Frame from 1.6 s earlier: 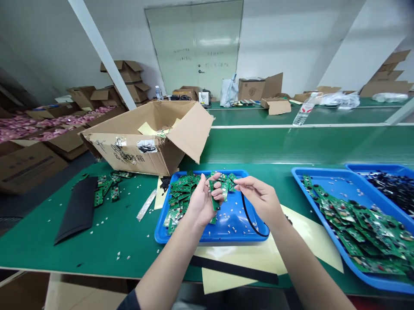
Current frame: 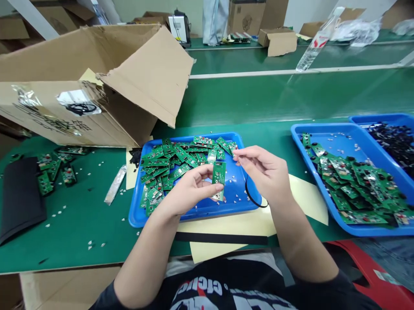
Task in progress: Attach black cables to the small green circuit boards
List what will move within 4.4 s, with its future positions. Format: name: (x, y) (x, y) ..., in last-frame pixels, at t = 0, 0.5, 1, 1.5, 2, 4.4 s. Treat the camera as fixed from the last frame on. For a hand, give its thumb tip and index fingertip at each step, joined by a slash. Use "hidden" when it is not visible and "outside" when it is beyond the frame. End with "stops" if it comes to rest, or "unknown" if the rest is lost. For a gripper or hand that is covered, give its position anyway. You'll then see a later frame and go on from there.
thin black cable strip: (250, 197) (226, 170) (229, 175) (237, 178) (234, 179) (237, 170)
left hand: (228, 190)/(222, 174) (219, 170)/(217, 179) (221, 173)/(226, 170) (217, 172)/(221, 169) (218, 172)/(222, 171) (215, 181)/(221, 178)
right hand: (239, 162)/(231, 155) (226, 171)/(221, 172) (226, 171)/(222, 176) stops

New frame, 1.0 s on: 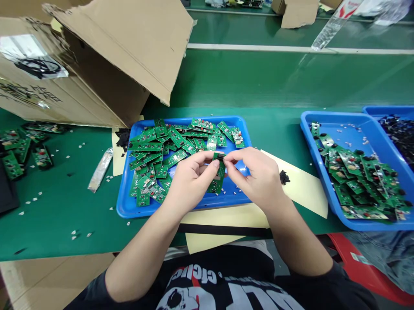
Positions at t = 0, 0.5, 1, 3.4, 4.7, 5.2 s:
thin black cable strip: (233, 165) (242, 170) (239, 170) (246, 160) (251, 184) (229, 171)
left hand: (223, 162)/(229, 159) (219, 161)/(223, 158) (220, 161)/(223, 160) (217, 172)/(226, 169) (218, 168)/(231, 161) (214, 165)/(224, 161)

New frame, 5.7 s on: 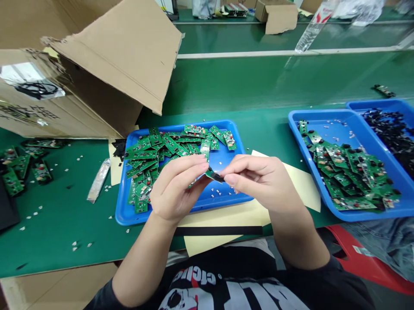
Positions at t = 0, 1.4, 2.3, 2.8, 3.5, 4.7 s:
thin black cable strip: (219, 177) (218, 172) (215, 171) (219, 174) (222, 172) (230, 168)
small green circuit board: (207, 174) (213, 174) (204, 172) (203, 173) (215, 171) (213, 176)
left hand: (210, 174)/(211, 167) (211, 179)/(227, 173) (201, 172)/(206, 174) (209, 173)/(210, 169) (218, 183)/(213, 158) (206, 161)/(205, 153)
right hand: (222, 179)/(217, 179) (224, 171)/(216, 173) (219, 175)/(213, 171) (224, 175)/(223, 179) (222, 175)/(217, 174) (219, 181)/(225, 159)

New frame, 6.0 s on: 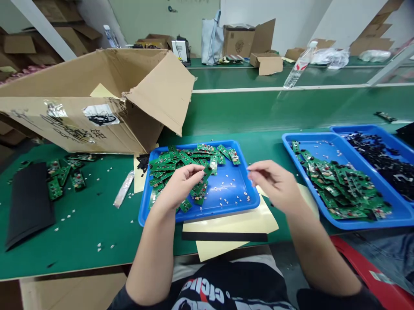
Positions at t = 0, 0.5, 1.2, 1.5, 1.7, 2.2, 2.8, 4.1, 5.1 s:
thin black cable strip: (257, 179) (240, 175) (236, 178) (236, 178) (226, 173) (232, 175) (238, 189) (255, 193) (226, 178)
small green circuit board: (202, 180) (218, 174) (222, 184) (223, 185) (224, 185) (223, 181) (223, 181) (222, 175) (220, 176)
left hand: (207, 173)/(208, 172) (223, 170)/(221, 172) (224, 175)/(229, 171) (225, 176)/(227, 172) (225, 176)/(225, 173) (224, 174)/(226, 171) (226, 172)/(225, 169) (222, 176)/(227, 170) (219, 175)/(222, 174)
right hand: (250, 174)/(246, 171) (233, 172)/(222, 169) (230, 176)/(220, 169) (229, 175)/(220, 169) (228, 176)/(219, 170) (228, 174)/(221, 163) (233, 172)/(228, 173) (296, 162)/(288, 153) (229, 178)/(232, 182)

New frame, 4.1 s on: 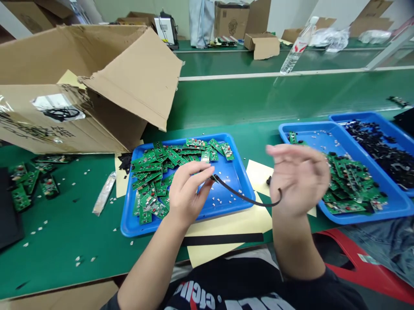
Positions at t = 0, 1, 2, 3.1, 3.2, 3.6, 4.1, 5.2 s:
thin black cable strip: (249, 200) (216, 181) (239, 179) (231, 197) (232, 198) (238, 195) (227, 176) (247, 174)
small green circuit board: (211, 178) (208, 179) (213, 176) (215, 176) (217, 177) (214, 175) (219, 176) (209, 195)
left hand: (212, 178)/(216, 173) (208, 177)/(211, 178) (211, 173)/(221, 168) (214, 180)/(222, 174) (213, 179)/(220, 174) (209, 176)/(215, 171) (221, 185)/(225, 165) (204, 179)/(212, 173)
right hand: (298, 162)/(288, 152) (219, 181)/(223, 186) (225, 173)/(223, 162) (231, 177)/(222, 166) (223, 185)/(216, 172) (223, 181)/(219, 179) (223, 179)/(223, 179) (234, 174)/(237, 175)

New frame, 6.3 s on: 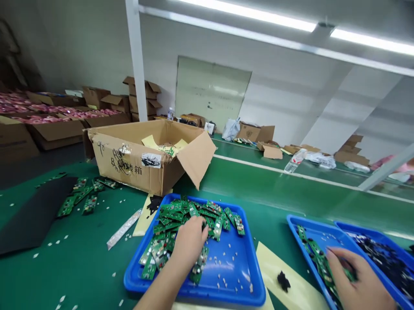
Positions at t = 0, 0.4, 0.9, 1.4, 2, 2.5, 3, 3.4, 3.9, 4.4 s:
thin black cable strip: (248, 244) (242, 243) (235, 247) (247, 254) (255, 249) (254, 250) (249, 246) (249, 249) (246, 251) (244, 244)
small green circuit board: (204, 226) (206, 247) (215, 252) (228, 232) (228, 241) (232, 251) (232, 253) (234, 253) (236, 254) (232, 245)
left hand: (203, 227)/(206, 225) (214, 215)/(214, 214) (217, 222)/(217, 221) (232, 227)/(225, 219) (231, 237)/(232, 225) (239, 239)/(234, 237) (237, 241)/(240, 242) (237, 243)/(239, 245) (238, 241)/(237, 240) (235, 245)/(235, 246)
right hand: (315, 252)/(317, 250) (230, 243)/(230, 233) (227, 249)/(232, 235) (234, 251)/(239, 239) (245, 244)/(241, 242) (244, 242)/(235, 233) (244, 243)/(244, 220) (244, 243)/(237, 244) (240, 244)/(234, 240) (240, 243)/(236, 235)

